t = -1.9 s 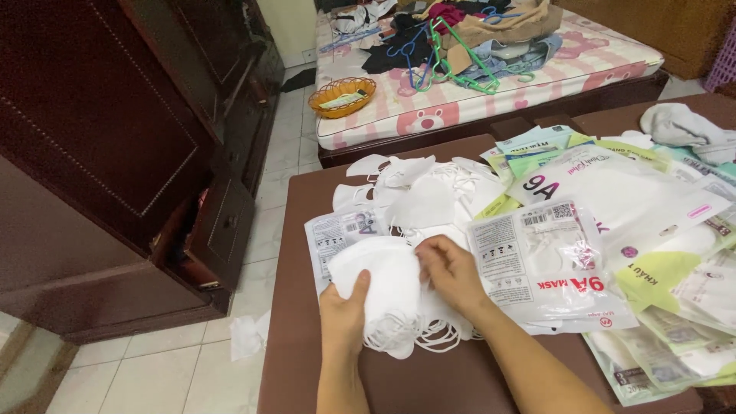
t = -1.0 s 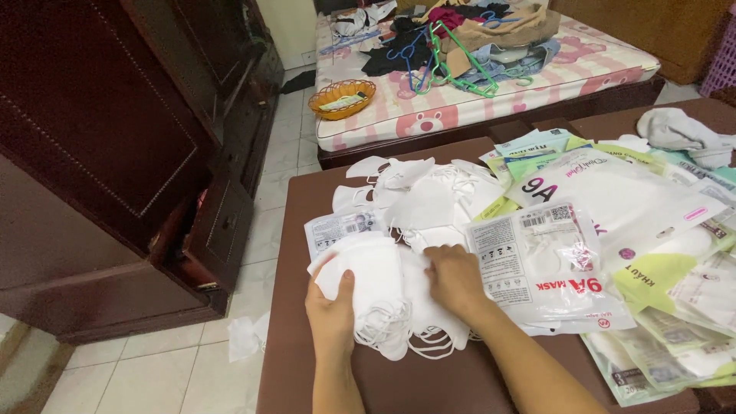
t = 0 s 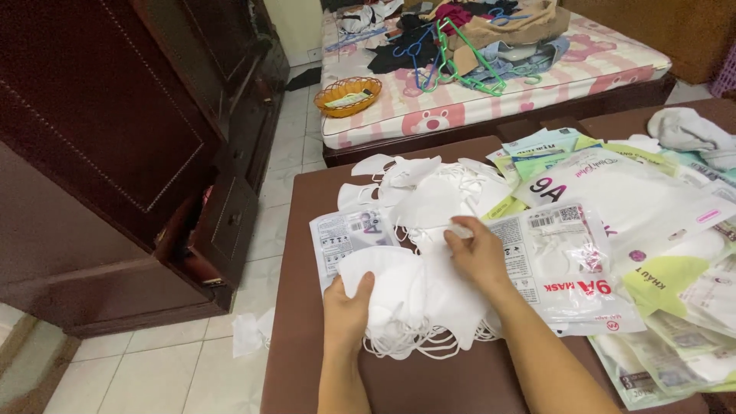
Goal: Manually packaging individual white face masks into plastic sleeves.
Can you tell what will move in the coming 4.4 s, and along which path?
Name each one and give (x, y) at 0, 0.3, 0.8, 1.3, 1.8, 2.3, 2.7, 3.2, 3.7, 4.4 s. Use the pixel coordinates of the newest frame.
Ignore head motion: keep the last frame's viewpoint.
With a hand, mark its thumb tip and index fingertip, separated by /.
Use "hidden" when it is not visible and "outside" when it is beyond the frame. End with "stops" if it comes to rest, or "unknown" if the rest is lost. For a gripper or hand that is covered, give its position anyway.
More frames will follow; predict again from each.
stack of white face masks: (379, 292) (383, 292) (372, 295) (391, 295) (392, 290) (360, 281) (393, 296) (402, 303) stops
white face mask: (431, 205) (429, 207) (407, 266) (395, 286) (397, 282) (358, 274) (393, 293) hidden hidden hidden
white face mask: hidden hidden hidden hidden hidden (441, 296) (454, 248) (409, 292) (405, 293) hidden
left hand: (369, 274)/(372, 269) (371, 273)/(373, 268) (367, 276)/(341, 240) (372, 275)/(353, 255) (331, 263)/(383, 274) (334, 270)/(338, 264) (378, 276)/(380, 272) (394, 280)/(396, 276) (385, 278)/(387, 280) (383, 272)/(386, 264)
right hand: (447, 232)/(451, 221) (443, 222)/(449, 217) (444, 250)/(443, 231) (422, 259)/(425, 252) (422, 255)/(426, 255) (446, 292)/(449, 270) (480, 231)/(481, 227) (420, 264)/(423, 263) (460, 273)/(449, 264) (418, 271)/(418, 242)

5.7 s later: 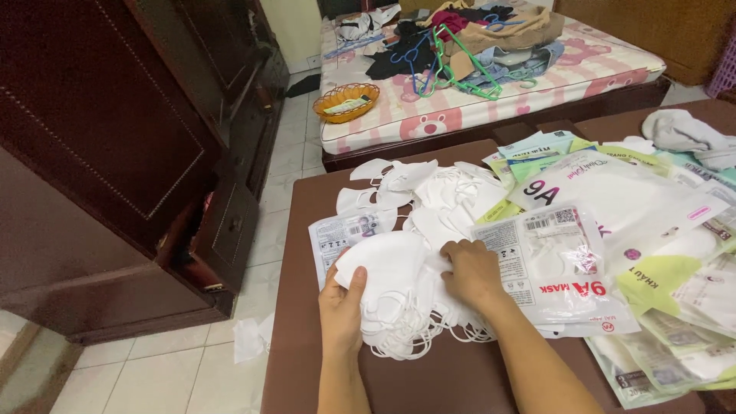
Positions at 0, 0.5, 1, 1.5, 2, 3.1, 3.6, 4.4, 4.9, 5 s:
stack of white face masks: (384, 285) (374, 279) (388, 285) (384, 285) (381, 282) (378, 283) (383, 286) (353, 272) stops
white face mask: (446, 287) (447, 243) (390, 276) (385, 276) (382, 274) hidden hidden hidden hidden hidden
white face mask: hidden hidden hidden (442, 290) (442, 290) (438, 281) (441, 245) (353, 266) hidden hidden
left hand: (362, 269)/(352, 251) (351, 267)/(352, 254) (375, 271)/(353, 257) (364, 276)/(373, 262) (364, 276)/(370, 261) (362, 271)/(362, 261) (366, 277)/(379, 271) (328, 272)/(336, 263) (325, 271)/(332, 258) (326, 271)/(333, 258)
right hand: (447, 273)/(443, 257) (476, 226)/(488, 224) (425, 248)/(431, 247) (447, 260)/(448, 258) (443, 276)/(452, 266) (440, 267)/(445, 245) (464, 234)/(464, 233) (424, 260)/(421, 255) (412, 287)/(410, 274) (419, 276)/(416, 265)

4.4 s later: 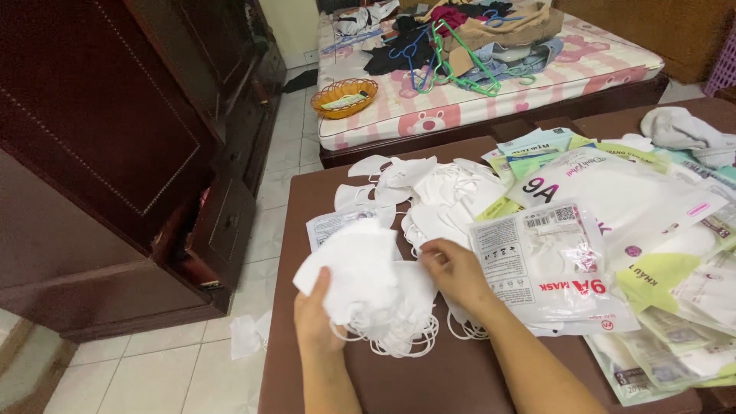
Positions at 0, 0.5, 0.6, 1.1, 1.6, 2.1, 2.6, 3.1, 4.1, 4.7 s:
stack of white face masks: (352, 270) (347, 273) (348, 273) (355, 277) (383, 280) (382, 279) (385, 277) (288, 287) (357, 276) (379, 285)
white face mask: (412, 293) (407, 292) (411, 287) (443, 218) (386, 268) (385, 270) (387, 269) hidden hidden hidden
white face mask: hidden hidden hidden hidden hidden hidden hidden (397, 285) (420, 241) (381, 278)
left hand: (326, 270)/(334, 261) (324, 269)/(331, 255) (324, 269)/(332, 256) (336, 269)/(338, 262) (340, 261)/(371, 262) (355, 269)/(369, 278) (330, 263)/(357, 254) (286, 305)/(294, 259) (346, 268)/(345, 258) (365, 272)/(350, 250)
right hand: (423, 258)/(420, 252) (410, 285)/(409, 272) (418, 274)/(415, 263) (471, 226)/(485, 217) (412, 258)/(410, 238) (412, 257)/(407, 243) (421, 252)/(417, 243) (433, 249)/(430, 241) (454, 230)/(456, 227) (413, 249)/(414, 243)

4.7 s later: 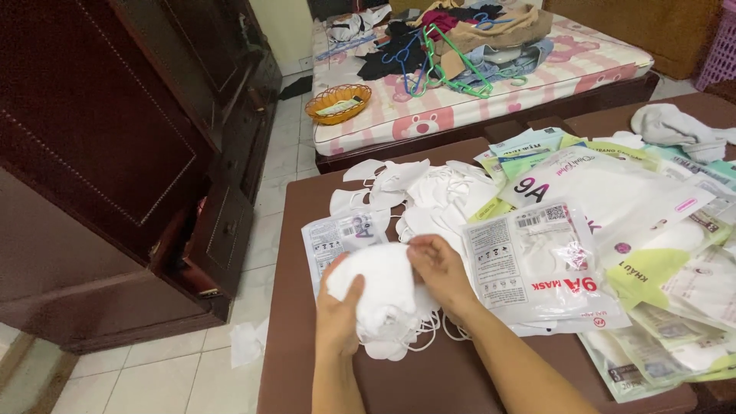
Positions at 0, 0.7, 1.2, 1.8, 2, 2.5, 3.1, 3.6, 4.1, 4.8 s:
stack of white face masks: (375, 289) (340, 275) (329, 280) (373, 295) (349, 280) (345, 284) (347, 282) (355, 283) (371, 294) (339, 271)
white face mask: (377, 282) (340, 270) hidden hidden hidden hidden hidden hidden hidden hidden
white face mask: hidden (391, 302) (406, 241) (376, 283) (349, 276) hidden hidden hidden hidden hidden
white face mask: hidden hidden hidden hidden hidden (396, 289) (409, 272) (446, 235) (399, 260) (339, 267)
left hand: (361, 277)/(346, 255) (319, 274)/(324, 258) (310, 279)/(273, 270) (352, 273)/(363, 268) (320, 277)/(321, 269) (312, 278)/(329, 263) (316, 275)/(324, 262) (329, 270)/(333, 266) (352, 266)/(360, 267) (310, 271)/(317, 267)
right hand: (409, 252)/(409, 246) (396, 290)/(394, 257) (431, 248)/(430, 233) (395, 284)/(388, 276) (410, 259)/(404, 248) (390, 291)/(394, 250) (414, 263)/(424, 239) (465, 229)/(464, 230) (426, 242)/(422, 233) (398, 304)/(384, 251)

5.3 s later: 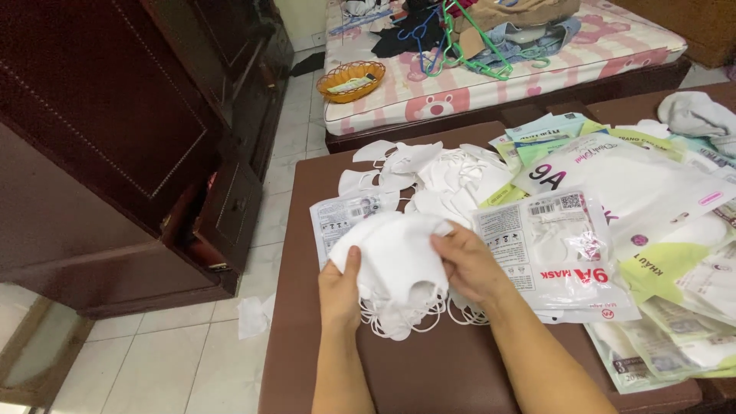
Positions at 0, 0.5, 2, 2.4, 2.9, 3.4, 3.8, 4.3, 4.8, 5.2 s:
stack of white face masks: (374, 262) (366, 255) (384, 278) (399, 279) (401, 283) (308, 281) (341, 269) (351, 259) (351, 259) (387, 279)
white face mask: (403, 253) (367, 249) hidden hidden hidden hidden hidden hidden hidden hidden
white face mask: hidden (422, 278) (396, 263) (400, 277) (403, 284) hidden hidden hidden hidden hidden
white face mask: hidden hidden hidden hidden hidden (397, 276) (397, 276) (411, 276) (446, 227) (394, 273)
left hand: (355, 247)/(356, 244) (345, 248)/(343, 241) (372, 262)/(362, 241) (368, 254)/(383, 261) (353, 245)/(376, 259) (355, 280)/(347, 242) (331, 256)/(322, 229) (326, 253)/(325, 244) (333, 252)/(332, 240) (372, 255)/(370, 247)
right hand: (432, 237)/(423, 223) (427, 237)/(428, 227) (432, 233)/(427, 226) (429, 237)/(423, 233) (424, 247)/(421, 242) (430, 238)/(428, 227) (419, 275)/(421, 248) (432, 256)/(428, 248) (485, 209)/(477, 207) (422, 238)/(412, 234)

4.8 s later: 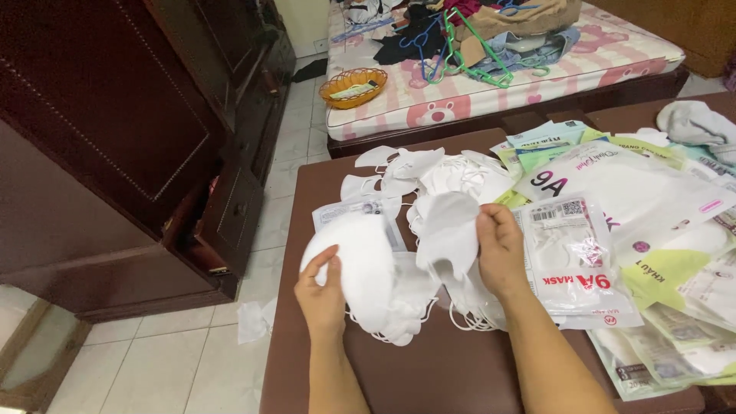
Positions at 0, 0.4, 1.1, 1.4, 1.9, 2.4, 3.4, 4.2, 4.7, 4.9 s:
stack of white face masks: (353, 265) (389, 285) (350, 270) (353, 272) (381, 289) (370, 291) (390, 263) (377, 265) stops
white face mask: (449, 233) (396, 279) hidden hidden hidden hidden hidden hidden hidden hidden
white face mask: hidden hidden (406, 283) (416, 256) (388, 278) hidden hidden hidden hidden hidden
left hand: (336, 258)/(335, 246) (374, 260)/(372, 253) (325, 259)/(311, 237) (330, 261)/(311, 242) (362, 266)/(361, 259) (322, 256)/(347, 273) (416, 291)/(352, 228) (354, 250)/(376, 241) (355, 250)/(384, 241) (355, 249)/(382, 241)
right hand: (487, 216)/(479, 214) (424, 244)/(414, 240) (420, 277)/(418, 262) (429, 253)/(434, 245) (405, 258)/(411, 234) (399, 280)/(395, 263) (398, 295)/(403, 232) (419, 264)/(410, 236) (418, 265)/(411, 235) (419, 260)/(418, 219)

